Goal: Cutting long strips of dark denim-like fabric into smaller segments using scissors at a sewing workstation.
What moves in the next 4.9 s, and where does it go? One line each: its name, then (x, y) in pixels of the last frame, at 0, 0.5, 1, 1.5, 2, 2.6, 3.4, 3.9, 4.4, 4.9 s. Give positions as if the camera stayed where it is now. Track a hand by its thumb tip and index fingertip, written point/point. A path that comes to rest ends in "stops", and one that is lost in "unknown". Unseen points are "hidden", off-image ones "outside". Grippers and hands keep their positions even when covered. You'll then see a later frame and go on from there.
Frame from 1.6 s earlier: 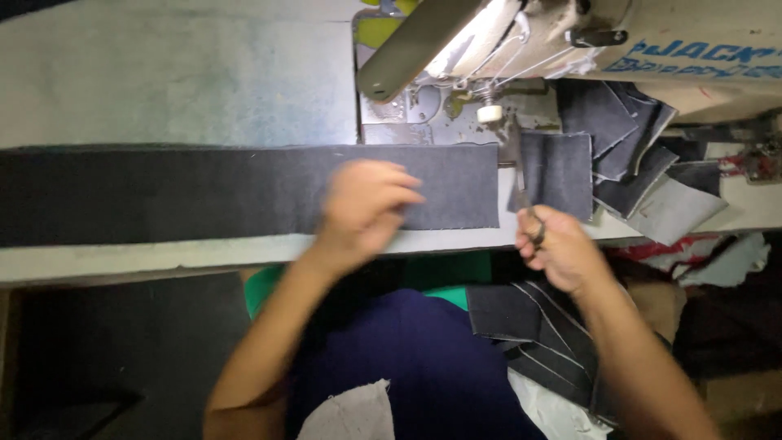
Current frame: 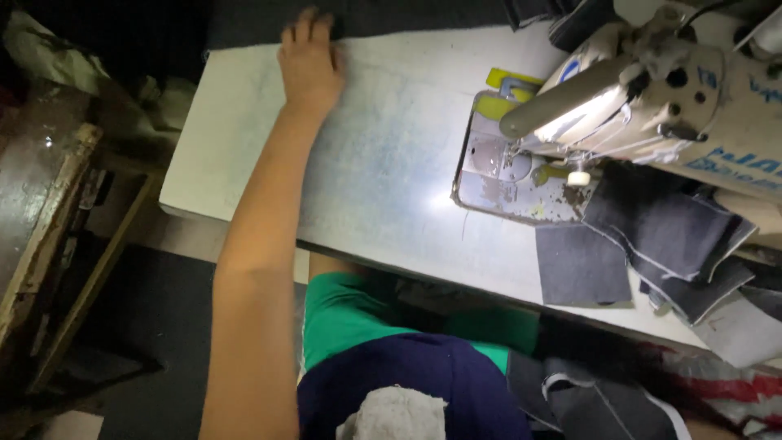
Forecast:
long dark denim strip: hidden hidden hidden hidden hidden hidden hidden hidden (388, 13) (414, 309)
stack of long denim strips: (391, 17) (378, 5) (389, 18) (379, 111) (378, 100) (391, 59) (392, 8) (392, 5) outside outside
small rectangular denim piece: (583, 265) (584, 228) (595, 214) (597, 211) (588, 215) stops
left hand: (336, 55)/(331, 20) (331, 79)/(323, 45) (309, 64)/(307, 43) (372, 185)/(371, 141) (364, 161)/(377, 122) (440, 68)/(459, 65) outside outside (374, 21)/(385, 31) (363, 253)/(405, 226)

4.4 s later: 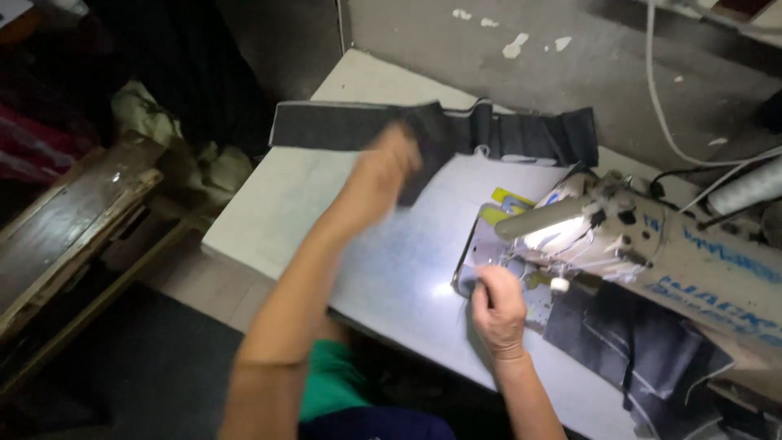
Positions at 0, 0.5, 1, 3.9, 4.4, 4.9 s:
long dark denim strip: (423, 153) (397, 387) (368, 337) (413, 272) (401, 277) (417, 287)
left hand: (413, 156)/(418, 163) (385, 307)/(416, 294) (202, 212)/(197, 208) unknown
right hand: (474, 286)/(477, 271) outside unknown

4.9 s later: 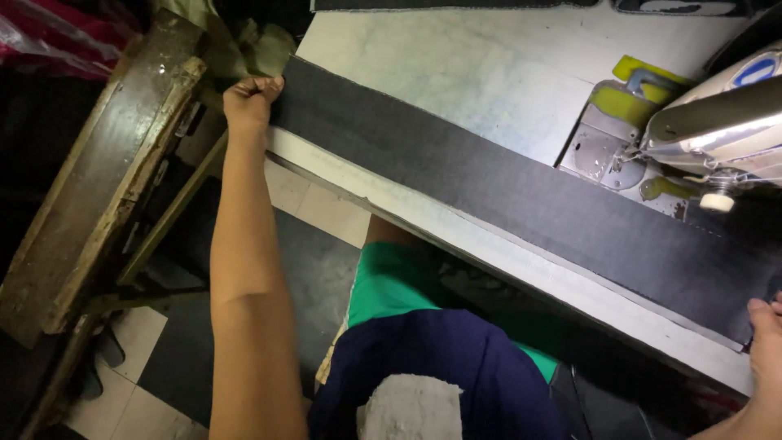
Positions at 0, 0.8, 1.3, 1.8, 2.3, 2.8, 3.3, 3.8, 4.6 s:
long dark denim strip: (501, 189) (508, 193) (513, 189) (543, 195) (526, 198) (534, 203) (521, 197) (515, 196) (510, 194)
left hand: (278, 85)/(259, 94) (289, 80)/(283, 74) (275, 105)/(267, 104) (449, 126)/(465, 131) (674, 276)/(692, 277) (682, 274)/(701, 272) (672, 273)/(692, 271) stops
right hand: (751, 304)/(769, 296) (753, 315)/(780, 300) (766, 318)/outside outside outside outside outside outside outside

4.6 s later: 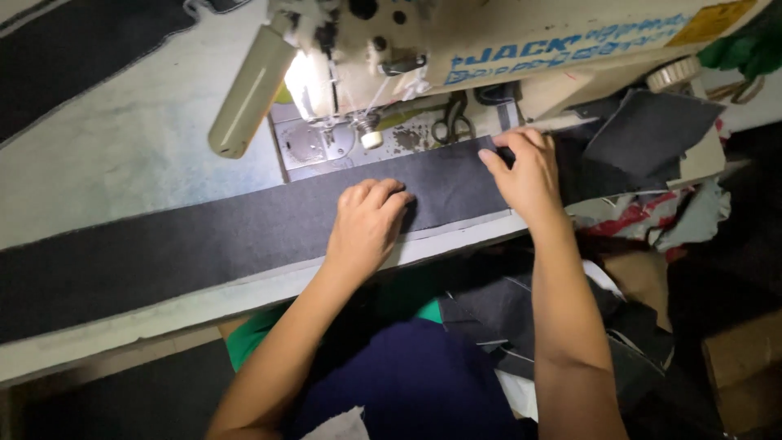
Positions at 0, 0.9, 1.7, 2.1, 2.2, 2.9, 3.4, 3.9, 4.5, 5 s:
metal scissors: (453, 119) (508, 115) (480, 285) (462, 290) (461, 287) (496, 292) (458, 280) (451, 264) (443, 227) (438, 215)
long dark denim strip: (250, 235) (239, 239) (236, 241) (240, 239) (239, 238) (251, 237) (249, 235) (246, 231) (237, 233) (231, 233)
left hand: (401, 209)/(408, 197) (389, 213)/(398, 198) (402, 253)/(395, 226) (404, 247)/(395, 229) (403, 250)/(394, 227) (397, 229)/(394, 228) (400, 234)/(391, 226) (399, 229)/(390, 223) stops
right hand: (492, 153)/(499, 142) (510, 151)/(527, 134) (497, 313)/(497, 326) (481, 314)/(480, 335) (482, 311)/(480, 331) (513, 321)/(508, 342) (466, 305)/(464, 318) (457, 293)/(460, 309) (449, 245)/(449, 264) (443, 233)/(445, 252)

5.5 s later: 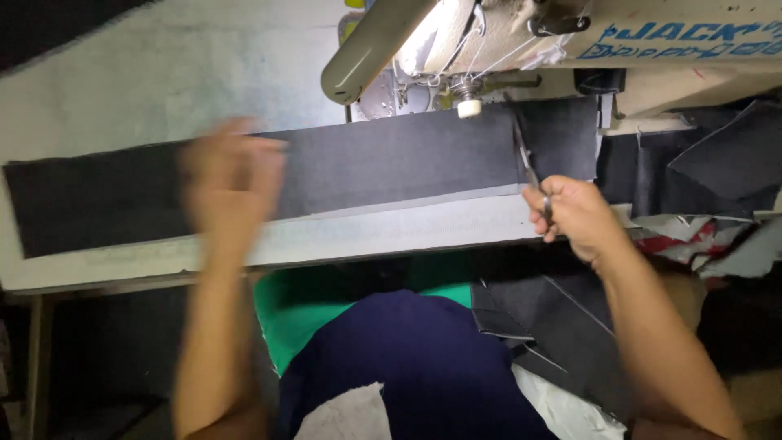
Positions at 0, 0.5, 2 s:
metal scissors: (529, 165) (575, 127) (572, 150)
stack of long denim strips: (55, 24) (55, 24) outside
left hand: (274, 152)/(269, 149) (55, 222)/(5, 222) (72, 63)/(15, 15)
right hand: (522, 194)/(535, 207) (568, 165)/(603, 156) (601, 283)/(600, 259)

